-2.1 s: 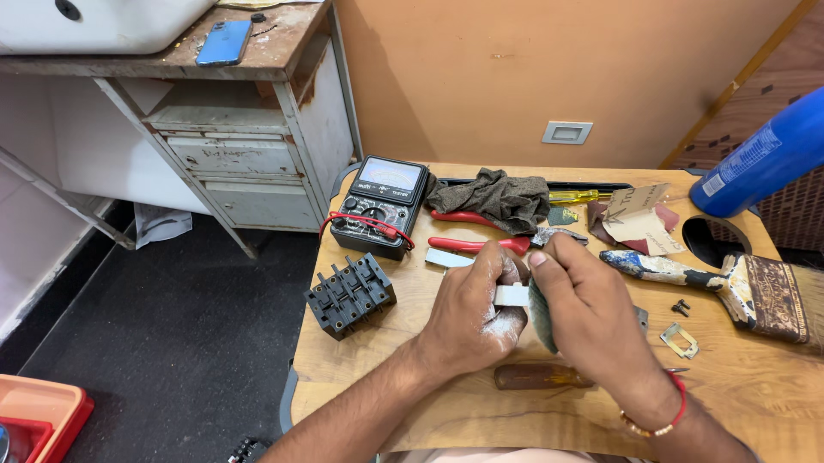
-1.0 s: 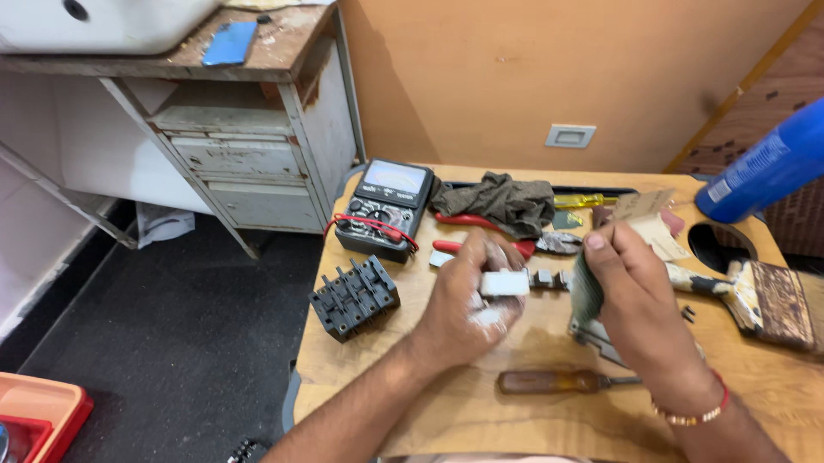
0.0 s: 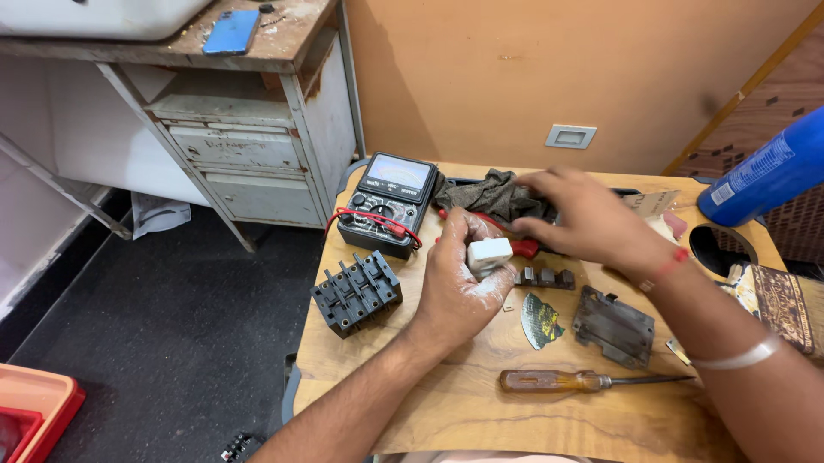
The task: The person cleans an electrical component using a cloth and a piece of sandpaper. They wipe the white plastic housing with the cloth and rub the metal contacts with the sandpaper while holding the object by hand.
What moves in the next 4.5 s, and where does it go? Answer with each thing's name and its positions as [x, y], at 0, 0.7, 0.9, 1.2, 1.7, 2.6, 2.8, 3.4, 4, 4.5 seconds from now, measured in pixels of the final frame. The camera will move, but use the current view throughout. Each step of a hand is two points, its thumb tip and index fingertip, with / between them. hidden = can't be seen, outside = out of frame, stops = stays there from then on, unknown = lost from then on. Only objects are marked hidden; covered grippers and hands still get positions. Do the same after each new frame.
small white plastic block: [489, 253] hidden hidden hidden [500, 252] hidden hidden [500, 288] [493, 292] [486, 296]
dark grey cloth: [493, 195] [479, 237] [498, 216] [486, 245] [567, 250] [504, 275] [498, 274] [592, 203] [476, 267] [512, 182]
left hand: [511, 265]/[489, 243] [530, 291]/[508, 216] [554, 301]/[503, 199] [532, 296]/[469, 181] [545, 284]/[486, 206] [534, 296]/[521, 267] [523, 296]/[519, 270] [534, 282]/[526, 256] [513, 288]/[507, 278] [531, 274]/[518, 263]
right hand: [520, 224]/[522, 188] [476, 256]/[491, 235] [503, 176]/[509, 165] [508, 296]/[510, 270] [568, 262]/[578, 240] [500, 274]/[514, 247] [482, 258]/[497, 250] [606, 146]/[625, 153] [479, 239]/[501, 238] [505, 178]/[529, 160]

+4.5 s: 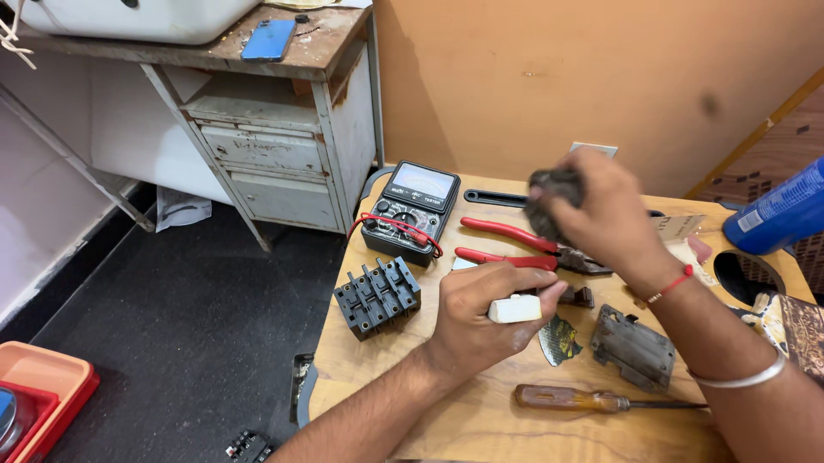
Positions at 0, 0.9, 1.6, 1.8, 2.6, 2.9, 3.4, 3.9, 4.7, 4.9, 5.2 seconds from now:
small white plastic block: [515, 309] [514, 299] [525, 309] [526, 313] [523, 309] [524, 307] [525, 311] [524, 312] [528, 308] [540, 318] [520, 316]
grey-green abrasive sanding piece: [559, 340] [567, 346] [552, 286] [553, 296] [546, 328] [547, 328] [547, 327] [544, 331] [557, 326] [623, 254] [595, 294]
dark grey cloth: [554, 199] [553, 238] stops
left hand: [561, 290]/[548, 278] [561, 289]/[539, 275] [545, 298]/[530, 284] [545, 301]/[532, 291] [555, 293]/[535, 288] [554, 294]/[533, 290] [561, 305]/[540, 299] [554, 304]/[534, 299] [561, 313]/[551, 293] [565, 308]/[551, 306] [557, 294]/[534, 303]
right hand: [534, 194]/[559, 178] [562, 352]/[587, 327] [552, 259]/[553, 258] [552, 251]/[568, 271] [557, 277]/[571, 301] [556, 274]/[573, 300] [563, 269]/[577, 293] [558, 266]/[575, 292] [559, 270]/[575, 294] [621, 209]/[623, 234] [596, 256]/[601, 270]

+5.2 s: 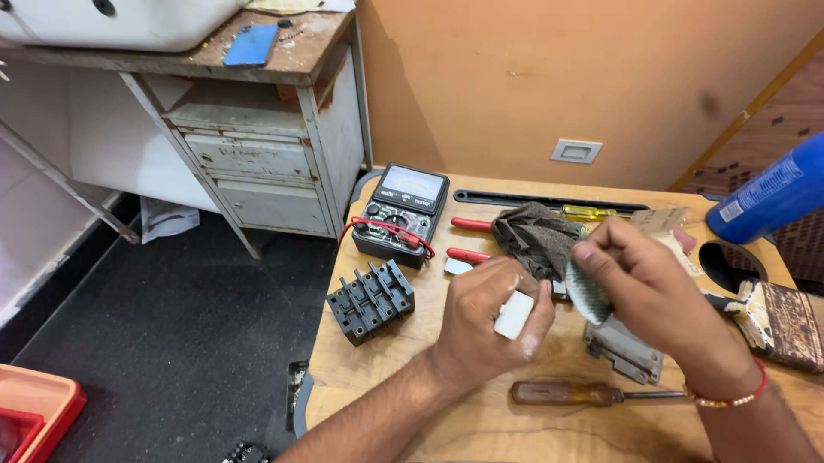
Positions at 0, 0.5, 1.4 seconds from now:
small white plastic block: [514, 314] [533, 327] [535, 317]
grey-green abrasive sanding piece: [586, 289] [623, 326] [623, 257]
left hand: [549, 291]/[526, 301] [550, 295]/[547, 285] [513, 322]/[527, 288]
right hand: [585, 251]/[591, 266] [655, 295]/[637, 291] [649, 237]/[636, 243]

